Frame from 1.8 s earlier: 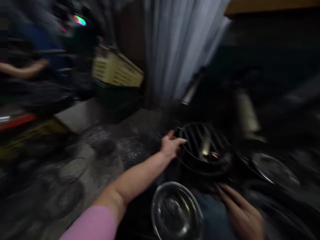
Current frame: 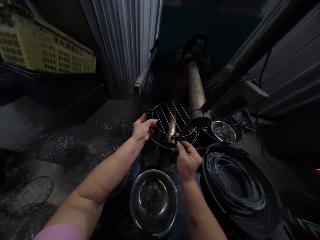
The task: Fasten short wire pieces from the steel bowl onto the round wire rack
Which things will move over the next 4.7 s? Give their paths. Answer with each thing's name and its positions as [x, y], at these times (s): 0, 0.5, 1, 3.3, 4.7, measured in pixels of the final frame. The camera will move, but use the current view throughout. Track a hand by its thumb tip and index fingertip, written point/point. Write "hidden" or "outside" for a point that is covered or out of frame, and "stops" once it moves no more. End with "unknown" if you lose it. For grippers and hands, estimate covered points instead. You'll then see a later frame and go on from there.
left hand: [157, 120]/[145, 114] [157, 119]/[146, 114] [154, 123]/[143, 117] [159, 122]/[147, 116] [162, 113]/[156, 107]
right hand: [178, 143]/[178, 142] [170, 165]/[169, 161] [160, 201]/[156, 201] [178, 145]/[177, 143] [176, 147]/[177, 145]

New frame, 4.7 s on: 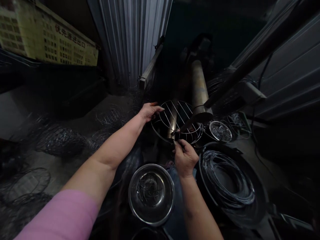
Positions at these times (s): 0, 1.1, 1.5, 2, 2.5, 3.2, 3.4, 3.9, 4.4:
round wire rack: [177, 122] [165, 129] [167, 129] [169, 130] [170, 130] stops
short wire piece: hidden hidden hidden [158, 191] [160, 192] [194, 183] [192, 186] [189, 190] [189, 188]
left hand: [164, 109]/[158, 104] [149, 129]/[142, 123] [150, 129]/[143, 120] [153, 129]/[143, 120] [155, 129]/[145, 120] [156, 129]/[146, 126] [157, 128]/[148, 126] stops
right hand: [176, 143]/[177, 141] [154, 181]/[151, 172] [156, 184]/[152, 181] [158, 193]/[156, 192] [162, 196]/[159, 193] [192, 186]/[190, 181] [191, 189]/[193, 184] [189, 189]/[193, 191] [188, 189]/[191, 192]

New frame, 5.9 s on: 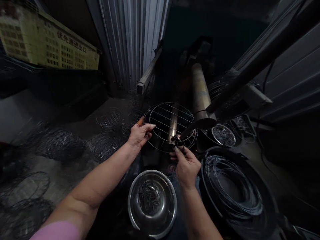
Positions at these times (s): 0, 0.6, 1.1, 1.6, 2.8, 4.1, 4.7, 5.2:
left hand: [156, 125]/[146, 118] [157, 126]/[147, 120] [158, 123]/[148, 119] [157, 117]/[148, 110] [155, 124]/[142, 113] [158, 120]/[146, 112] [156, 113]/[148, 107] [152, 126]/[139, 117]
right hand: [176, 147]/[176, 147] [177, 148]/[178, 148] [179, 144]/[179, 143] [187, 156]/[193, 156] [175, 146]/[174, 145] [177, 144]/[179, 145] [192, 182]/[194, 176] [175, 154]/[173, 150]

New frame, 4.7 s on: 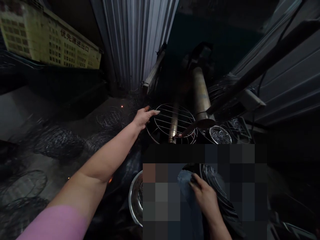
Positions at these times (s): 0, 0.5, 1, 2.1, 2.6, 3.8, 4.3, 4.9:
short wire piece: hidden [175, 146] [177, 144] [179, 139] hidden hidden hidden hidden
left hand: [158, 113]/[150, 107] [155, 124]/[141, 115] [158, 124]/[144, 115] [161, 120]/[148, 113] [159, 114]/[150, 109] [160, 124]/[147, 116] [161, 127]/[146, 117] [160, 124]/[147, 116]
right hand: [192, 178]/[193, 173] [177, 151]/[175, 147] [177, 147]/[177, 146] [180, 141]/[180, 141] [163, 170]/[161, 167] [183, 147]/[182, 145] [180, 148]/[179, 146] [180, 144]/[180, 143]

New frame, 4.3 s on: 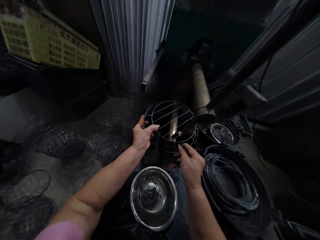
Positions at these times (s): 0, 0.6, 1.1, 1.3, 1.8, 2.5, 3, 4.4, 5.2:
short wire piece: [179, 144] [179, 140] [180, 138] [177, 140] hidden hidden hidden hidden hidden
short wire piece: hidden hidden hidden hidden hidden [162, 179] [177, 145] [180, 139] [177, 141]
left hand: [160, 125]/[146, 116] [160, 122]/[147, 114] [160, 120]/[147, 114] [160, 121]/[148, 114] [160, 112]/[155, 106] [151, 127]/[139, 117] [154, 126]/[140, 115] [159, 121]/[146, 111] [160, 120]/[147, 112]
right hand: [180, 146]/[179, 144] [180, 142]/[180, 142] [179, 139]/[180, 139] [179, 143]/[179, 142] [160, 170]/[159, 168] [163, 181]/[160, 178] [177, 147]/[177, 145] [180, 140]/[180, 140] [179, 144]/[180, 142]

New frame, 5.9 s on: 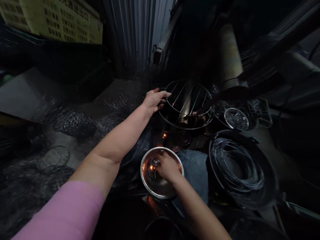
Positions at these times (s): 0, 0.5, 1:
round wire rack: [186, 105] [179, 104] [179, 108]
left hand: [170, 93]/[160, 89] [164, 99]/[151, 93] [165, 104]/[150, 96]
right hand: [161, 164]/[157, 159] [163, 176]/[158, 175] [164, 179]/[158, 178]

